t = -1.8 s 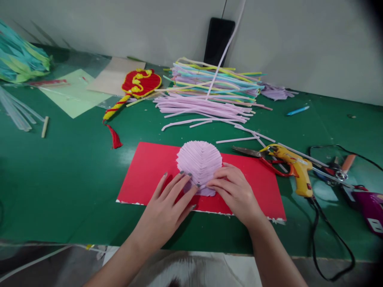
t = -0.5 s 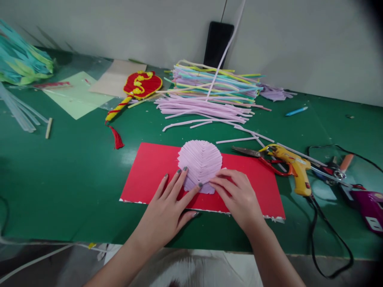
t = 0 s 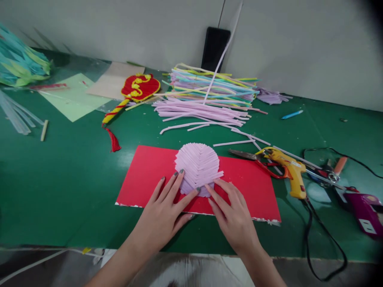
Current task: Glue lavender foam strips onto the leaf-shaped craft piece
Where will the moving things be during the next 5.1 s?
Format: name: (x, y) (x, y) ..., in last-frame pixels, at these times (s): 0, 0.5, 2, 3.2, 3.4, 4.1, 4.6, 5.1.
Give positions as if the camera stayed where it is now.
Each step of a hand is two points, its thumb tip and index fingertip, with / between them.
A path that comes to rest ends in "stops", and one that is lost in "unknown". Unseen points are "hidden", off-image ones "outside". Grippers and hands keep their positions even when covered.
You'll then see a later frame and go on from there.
left hand: (190, 210)/(198, 190) (191, 210)/(197, 190) (181, 207)/(180, 186) (192, 211)/(198, 190) (191, 212)/(199, 190) (190, 204)/(192, 180) (193, 207)/(194, 182) (195, 207)/(198, 186)
right hand: (214, 202)/(206, 186) (216, 203)/(202, 189) (225, 205)/(220, 193) (207, 206)/(201, 186) stops

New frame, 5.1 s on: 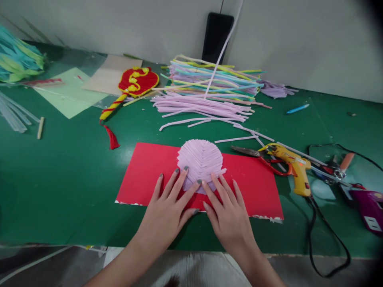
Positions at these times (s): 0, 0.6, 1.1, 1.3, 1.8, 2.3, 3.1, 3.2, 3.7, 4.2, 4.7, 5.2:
yellow hot glue gun: (295, 163) (295, 163) (295, 163) (295, 163) (295, 163) (305, 161) (257, 175) (258, 175) (259, 174) (263, 175) (246, 185) (242, 184)
left hand: (196, 206)/(199, 184) (195, 206)/(199, 184) (196, 206)/(199, 184) (194, 206)/(199, 184) (183, 196)/(187, 179) (182, 198)/(187, 189) (197, 187)/(201, 187) (197, 187)/(201, 187) (200, 186)/(201, 189) (198, 186)/(201, 185) (194, 190)/(194, 187) (194, 189)/(197, 183)
right hand: (207, 203)/(203, 182) (205, 200)/(209, 174) (203, 197)/(208, 170) (208, 197)/(214, 169) (298, 172)/(303, 169) (306, 175)/(306, 173) (243, 188)/(265, 177) (244, 187)/(265, 177) (245, 188)/(265, 178) (249, 188)/(270, 178) (242, 198)/(254, 184) (242, 198)/(252, 187)

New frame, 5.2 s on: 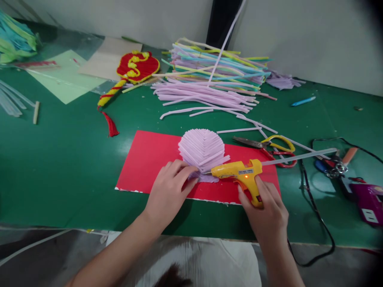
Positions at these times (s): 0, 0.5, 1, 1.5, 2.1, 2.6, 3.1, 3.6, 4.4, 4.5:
yellow hot glue gun: (243, 174) (243, 174) (248, 174) (254, 173) (259, 172) (263, 171) (277, 170) (303, 168) stops
left hand: (194, 177)/(197, 172) (195, 178)/(197, 172) (196, 177)/(198, 172) (195, 177)/(198, 173) (195, 177)/(198, 171) (195, 177)/(197, 172) (194, 177)/(198, 174) (190, 177)/(194, 172) (196, 170)/(202, 171) (195, 173)/(202, 175)
right hand: (242, 187)/(254, 177) (244, 189)/(254, 177) (248, 188)/(258, 178) (253, 188)/(263, 175) (257, 187)/(268, 174) (260, 187)/(272, 174) (268, 184)/(285, 174) (292, 176)/(311, 175) (255, 163)/(248, 158) (252, 163)/(245, 158)

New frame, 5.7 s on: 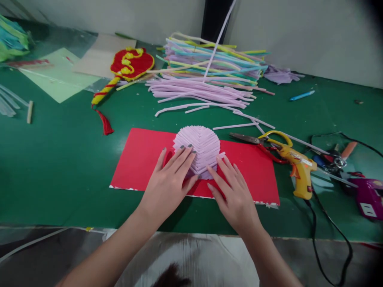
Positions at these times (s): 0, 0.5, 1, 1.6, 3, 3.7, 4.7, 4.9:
left hand: (195, 175)/(199, 155) (194, 171)/(199, 155) (197, 185)/(197, 158) (192, 199)/(198, 175) unknown

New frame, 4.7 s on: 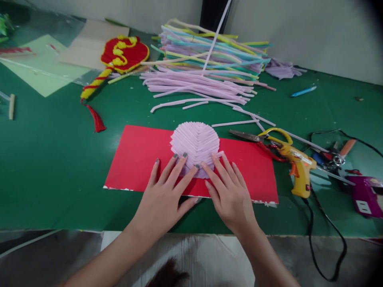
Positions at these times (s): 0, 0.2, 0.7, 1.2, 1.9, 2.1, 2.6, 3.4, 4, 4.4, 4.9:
lavender leaf-shaped craft piece: (195, 149) (195, 149) (195, 149) (195, 149) (195, 149) (195, 149) (195, 149) (211, 152) (195, 159) (194, 171) (195, 174)
short lavender strip: (211, 160) (211, 160) (211, 160) (211, 160) (211, 160) (211, 160) (211, 160) (230, 162) (206, 137) (182, 147) (179, 159)

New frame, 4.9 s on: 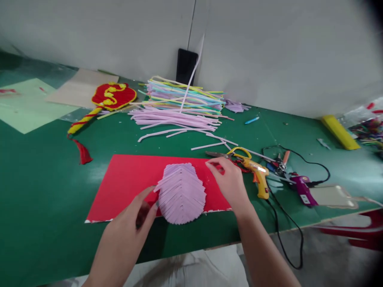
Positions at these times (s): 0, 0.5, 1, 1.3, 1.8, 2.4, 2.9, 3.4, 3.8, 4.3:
yellow hot glue gun: (257, 173) (257, 173) (258, 168) (263, 166) (257, 166) (251, 164) (252, 164) (235, 168) (230, 166) (234, 167)
left hand: (156, 206)/(153, 189) (187, 205)/(189, 179) (186, 204)/(187, 178) (185, 202)/(189, 178) (184, 202)/(189, 178) (185, 202)/(191, 178) (187, 204)/(192, 178) (188, 205)/(192, 186) (200, 186)/(200, 183) (200, 181)/(194, 177)
right hand: (208, 164)/(207, 164) (273, 172)/(272, 176) (260, 171)/(260, 177) (262, 172)/(267, 175) (254, 172)/(264, 177) (250, 172)/(258, 176) (249, 172)/(257, 176) (230, 175)/(239, 177) (225, 174)/(234, 176) (232, 173)/(237, 176)

